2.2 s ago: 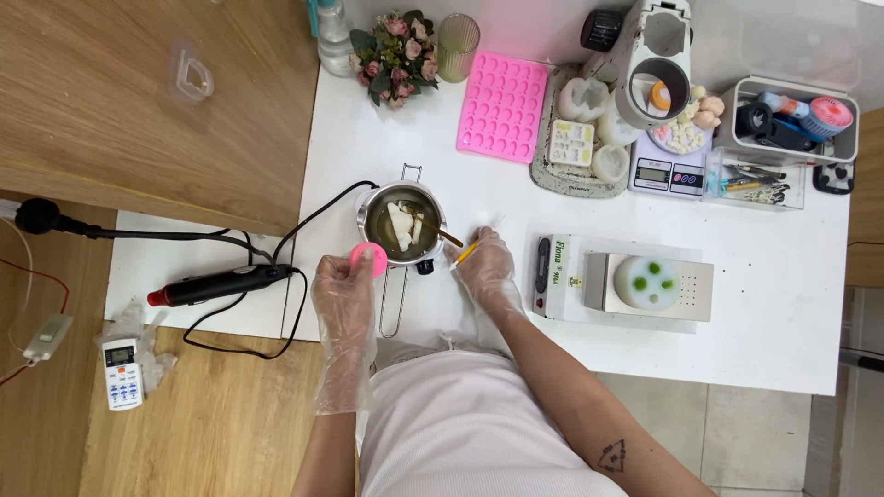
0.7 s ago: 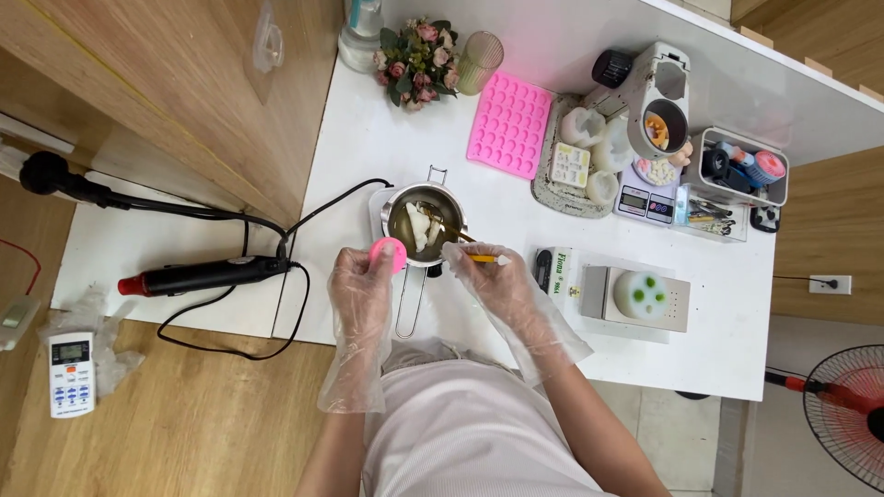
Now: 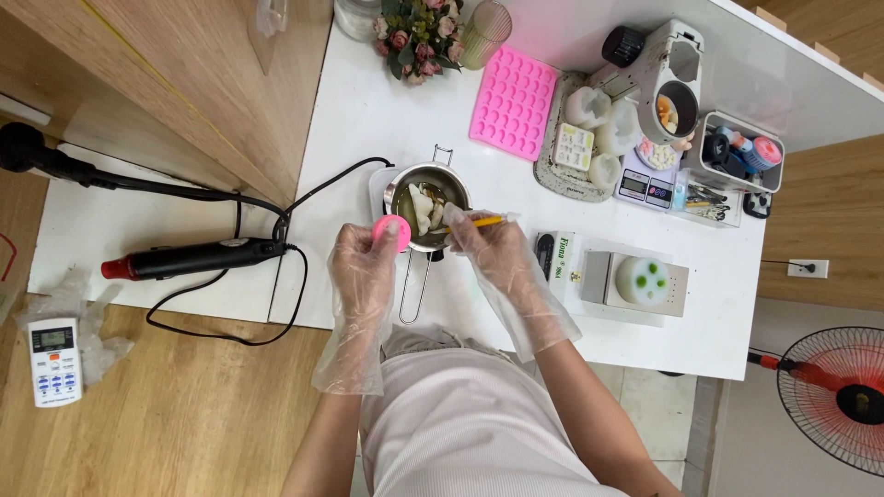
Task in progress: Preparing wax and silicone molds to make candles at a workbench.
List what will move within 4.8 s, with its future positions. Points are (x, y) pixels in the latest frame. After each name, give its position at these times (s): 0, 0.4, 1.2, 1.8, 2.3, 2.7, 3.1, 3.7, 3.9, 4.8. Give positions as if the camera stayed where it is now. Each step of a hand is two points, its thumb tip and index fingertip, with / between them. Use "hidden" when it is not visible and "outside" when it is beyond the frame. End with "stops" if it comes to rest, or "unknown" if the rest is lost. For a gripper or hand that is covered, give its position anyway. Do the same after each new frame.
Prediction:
small round pink silicone mold: (392, 232) (389, 233) (392, 236) (398, 235) (424, 232) stops
yellow-handled sculpting tool: (478, 224) (479, 216) (477, 229) (505, 221) (506, 240) (508, 240) (505, 242) stops
left hand: (395, 227)/(382, 245) (394, 226)/(380, 246) (395, 228)/(381, 248) (401, 224)/(389, 247) (428, 224)/(413, 241) (432, 225)/(414, 242) (431, 225)/(414, 242) (432, 222)/(414, 237) stops
right hand: (454, 218)/(452, 234) (455, 211)/(453, 223) (447, 226)/(446, 234) (478, 217)/(479, 214) (480, 235)/(473, 237) (483, 235)/(475, 238) (479, 238)/(476, 244) stops

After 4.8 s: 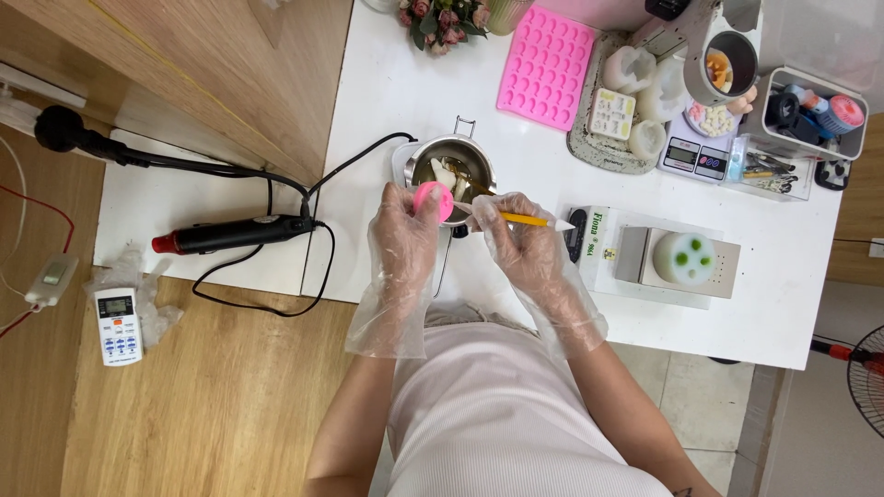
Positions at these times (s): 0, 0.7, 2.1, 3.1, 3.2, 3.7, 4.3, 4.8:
small round pink silicone mold: (434, 202) (435, 203) (434, 182) (472, 159) (473, 156) (480, 162) (484, 163) (476, 159)
yellow-handled sculpting tool: (514, 217) (510, 215) (505, 253) (550, 200) (550, 202) (548, 207) (527, 218) (525, 204)
left hand: (437, 192)/(421, 206) (439, 194)/(422, 208) (443, 179)/(424, 190) (476, 147)/(461, 170) (478, 146)/(462, 169) (483, 152)/(468, 173) (486, 154)/(470, 176) (477, 150)/(465, 171)
right hand: (485, 210)/(480, 210) (481, 208)/(477, 213) (490, 244)/(488, 222) (531, 181)/(515, 182) (528, 183)/(515, 183) (524, 188)/(519, 184) (512, 192)/(510, 198) (535, 190)/(507, 194)

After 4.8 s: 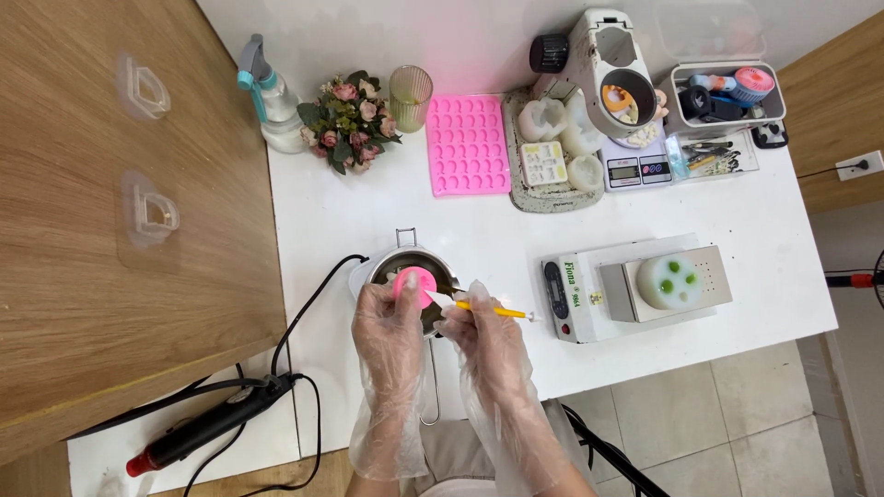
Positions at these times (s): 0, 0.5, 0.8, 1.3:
yellow-handled sculpting tool: (479, 308) (492, 331) (483, 332) (477, 334)
right hand: (483, 293)/(460, 302) (463, 317)/(455, 315) (457, 320)/(453, 311) (452, 320)/(450, 310)

